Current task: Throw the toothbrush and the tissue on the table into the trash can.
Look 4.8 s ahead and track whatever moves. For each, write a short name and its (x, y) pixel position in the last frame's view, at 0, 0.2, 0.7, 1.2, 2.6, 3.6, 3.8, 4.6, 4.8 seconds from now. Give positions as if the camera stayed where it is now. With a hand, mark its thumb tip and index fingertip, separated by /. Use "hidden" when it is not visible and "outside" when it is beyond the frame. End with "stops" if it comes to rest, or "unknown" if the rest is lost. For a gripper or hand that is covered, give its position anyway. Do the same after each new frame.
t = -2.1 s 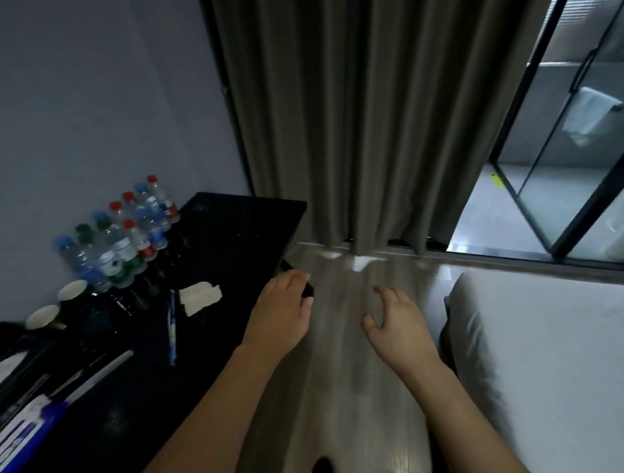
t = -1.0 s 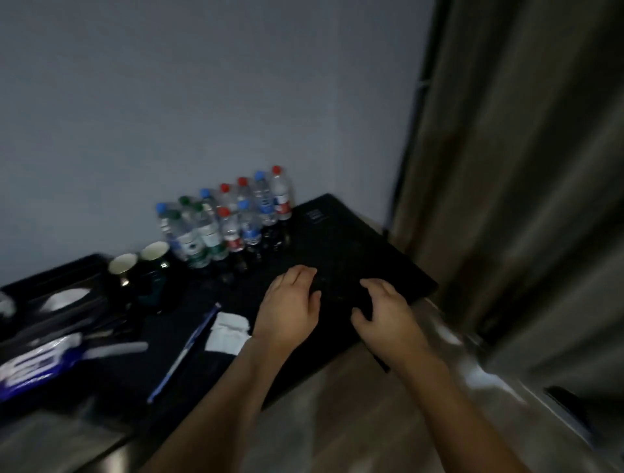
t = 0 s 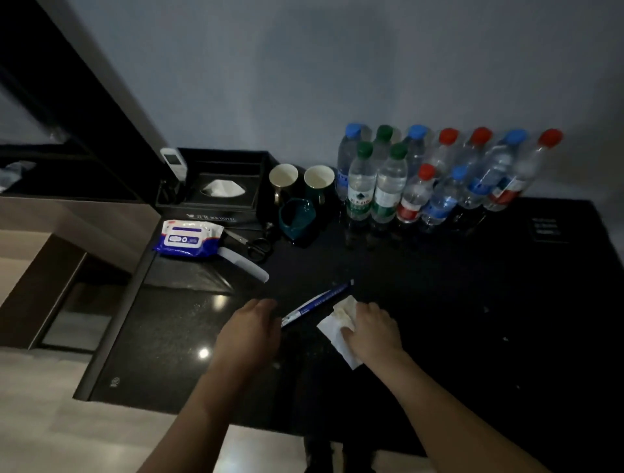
toothbrush in blue wrapper: (295, 314) (295, 314) (300, 314) (271, 292) outside outside (38, 289) (125, 311) (126, 309)
crumpled white tissue: (338, 330) (335, 329) (368, 318) (321, 311) outside outside (14, 309) (107, 333) (108, 332)
left hand: (278, 312)/(280, 311) (281, 310)/(281, 309) (321, 302)/(318, 294) (271, 296)/(270, 298) outside outside (29, 287)/(33, 284) (122, 311)/(124, 309) (123, 308)/(125, 306)
right hand: (339, 325)/(355, 307) (339, 320)/(348, 305) (374, 296)/(371, 288) (328, 287)/(323, 282) outside outside (80, 301)/(74, 302) (145, 322)/(145, 320) (145, 325)/(148, 323)

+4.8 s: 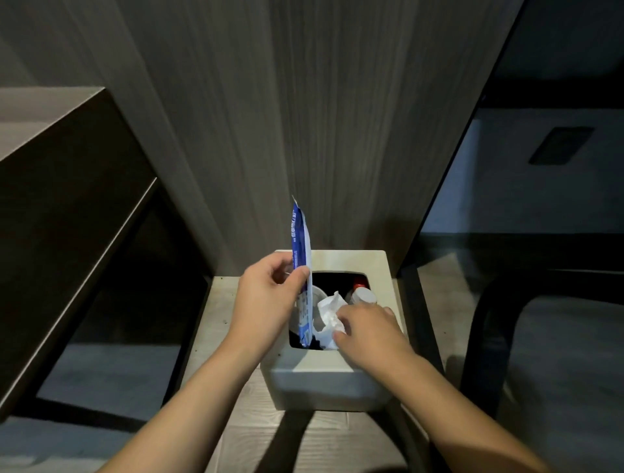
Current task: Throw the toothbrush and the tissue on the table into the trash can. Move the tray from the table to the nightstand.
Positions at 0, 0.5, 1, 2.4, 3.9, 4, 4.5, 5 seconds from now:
toothbrush in blue wrapper: (302, 273) (317, 301) hidden hidden hidden hidden hidden hidden
crumpled white tissue: (331, 318) (325, 322) (348, 297) (348, 297) hidden hidden hidden hidden
left hand: (304, 267)/(309, 259) (314, 295)/(311, 290) (308, 280)/(306, 266) unknown
right hand: (333, 325)/(333, 321) (329, 319)/(328, 297) (337, 291)/(340, 266) unknown

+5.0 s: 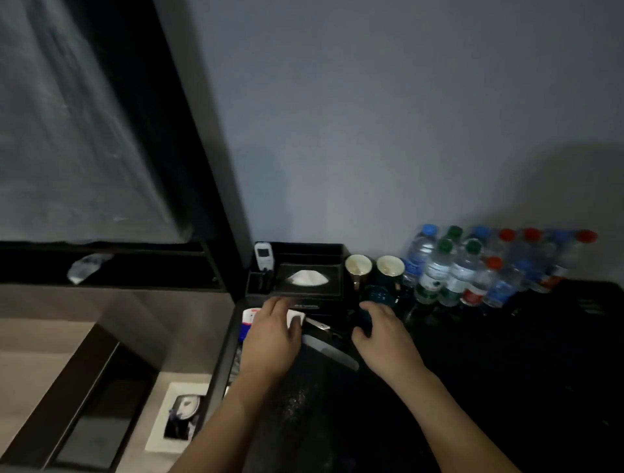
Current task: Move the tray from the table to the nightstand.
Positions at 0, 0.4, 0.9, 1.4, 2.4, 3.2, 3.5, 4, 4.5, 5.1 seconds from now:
black organizer tray with tissue box: (298, 278) (298, 278) (298, 276) (299, 275) (245, 293) outside outside outside outside outside
left hand: (297, 318)/(293, 301) (246, 276)/(243, 272) (255, 291)/(265, 273) (252, 298)/(264, 277) (191, 338)/(195, 321) unknown
right hand: (355, 325)/(360, 298) (328, 273)/(332, 265) (324, 271)/(323, 259) (324, 273)/(317, 262) (274, 267)/(265, 259) outside outside outside outside outside

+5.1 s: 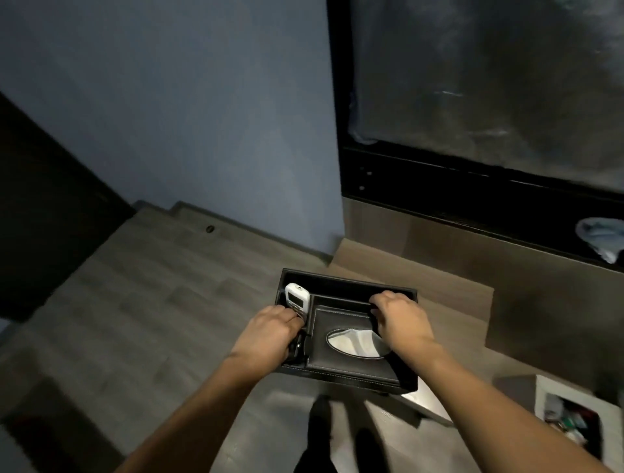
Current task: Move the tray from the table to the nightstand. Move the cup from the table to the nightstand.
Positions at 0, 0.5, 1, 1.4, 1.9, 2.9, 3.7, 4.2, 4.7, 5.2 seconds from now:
black organizer tray with tissue box: (346, 333) (376, 285) (376, 273) (373, 263) stops
left hand: (279, 357)/(296, 339) (328, 273)/(338, 269) (331, 260)/(340, 256) (341, 246)/(351, 242) (451, 247)/(462, 234) unknown
right hand: (376, 308)/(372, 304) (399, 270)/(398, 264) (400, 256)/(395, 248) (396, 251)/(400, 236) (519, 291)/(540, 275) unknown

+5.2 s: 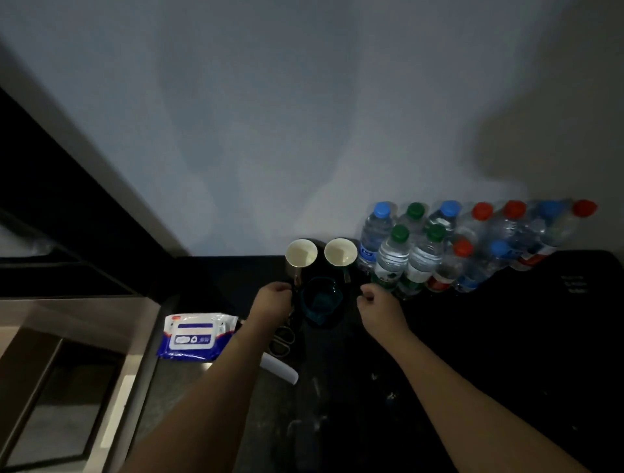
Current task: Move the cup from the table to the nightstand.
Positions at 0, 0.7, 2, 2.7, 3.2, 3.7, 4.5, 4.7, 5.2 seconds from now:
dark brown mug: (301, 258) (302, 256) outside hidden hidden outside outside outside outside
dark green mug: (340, 257) (340, 254) outside hidden outside outside outside outside outside
left hand: (288, 297)/(297, 293) (300, 272)/(305, 277) outside unknown
right hand: (359, 299)/(361, 288) (342, 269)/(337, 276) outside outside outside outside outside outside outside

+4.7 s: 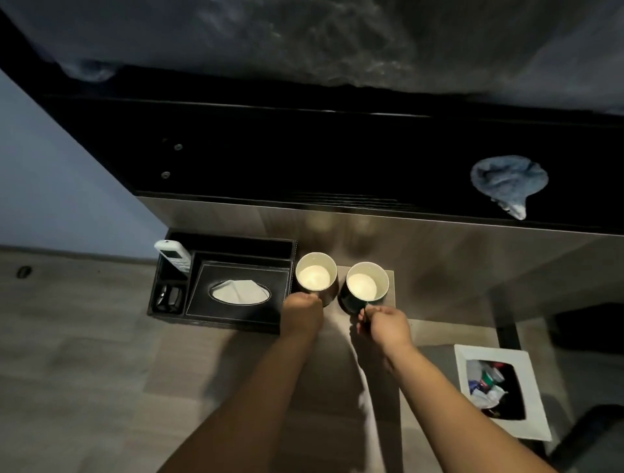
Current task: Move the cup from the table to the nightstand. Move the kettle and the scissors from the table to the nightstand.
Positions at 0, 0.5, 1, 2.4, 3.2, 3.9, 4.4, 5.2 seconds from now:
dark brown mug: (317, 277) (318, 270) (317, 273) (339, 273) stops
left hand: (316, 302)/(320, 312) (311, 292)/(312, 294) (308, 296)/(307, 301) unknown
right hand: (367, 311)/(362, 314) (360, 301)/(357, 309) (360, 298)/(354, 308) unknown

